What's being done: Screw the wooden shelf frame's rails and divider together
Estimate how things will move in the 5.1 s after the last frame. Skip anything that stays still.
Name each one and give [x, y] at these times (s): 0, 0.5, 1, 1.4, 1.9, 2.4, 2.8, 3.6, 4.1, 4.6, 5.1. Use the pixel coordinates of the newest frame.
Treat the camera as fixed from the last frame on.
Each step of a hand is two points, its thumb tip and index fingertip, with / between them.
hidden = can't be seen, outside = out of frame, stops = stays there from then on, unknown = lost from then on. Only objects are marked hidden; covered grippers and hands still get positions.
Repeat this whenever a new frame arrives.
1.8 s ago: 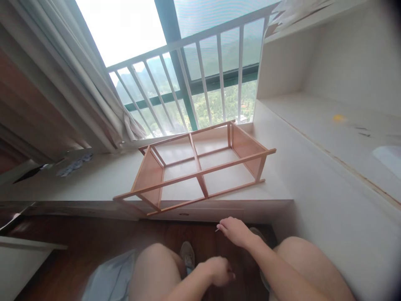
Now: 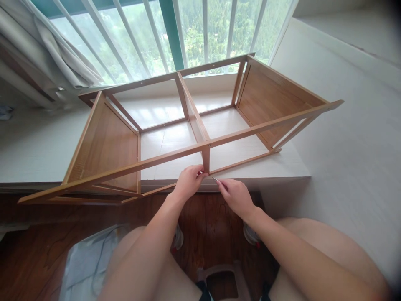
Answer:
right hand: [219, 183]/[220, 190] [216, 184]/[220, 192] [215, 184]/[219, 192] [215, 184]/[219, 192] [212, 181]/[213, 191] [210, 183]/[215, 193] [212, 184]/[221, 187] [211, 180]/[212, 193] [213, 181]/[217, 194] stops

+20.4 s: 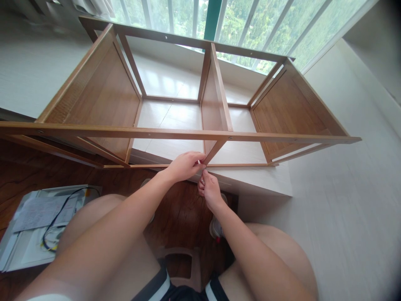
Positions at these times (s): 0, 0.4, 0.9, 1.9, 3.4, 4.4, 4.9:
wooden shelf frame: [213, 107] [213, 107] [213, 107] [213, 107] [195, 111] [184, 111] [189, 112]
metal hex key: [205, 169] [205, 169] [205, 170] [205, 169] [198, 187] [328, 193] hidden
left hand: [203, 166]/[203, 167] [203, 166]/[203, 167] [203, 166]/[202, 168] [204, 165]/[205, 166] [197, 151]/[192, 155] [188, 151]/[180, 151] unknown
right hand: [205, 170]/[204, 182] [205, 170]/[205, 183] [204, 170]/[204, 183] [205, 170]/[204, 183] [197, 192]/[204, 203] [329, 198]/[326, 202] outside

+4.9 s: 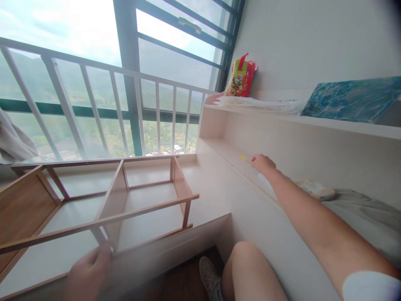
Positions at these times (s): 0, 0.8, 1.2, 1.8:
wooden shelf frame: [110, 207] [114, 206] [114, 206] [120, 205]
right hand: [252, 164]/[252, 163] [254, 168]/[256, 166] [231, 159]/[229, 160] [199, 207]/[197, 209]

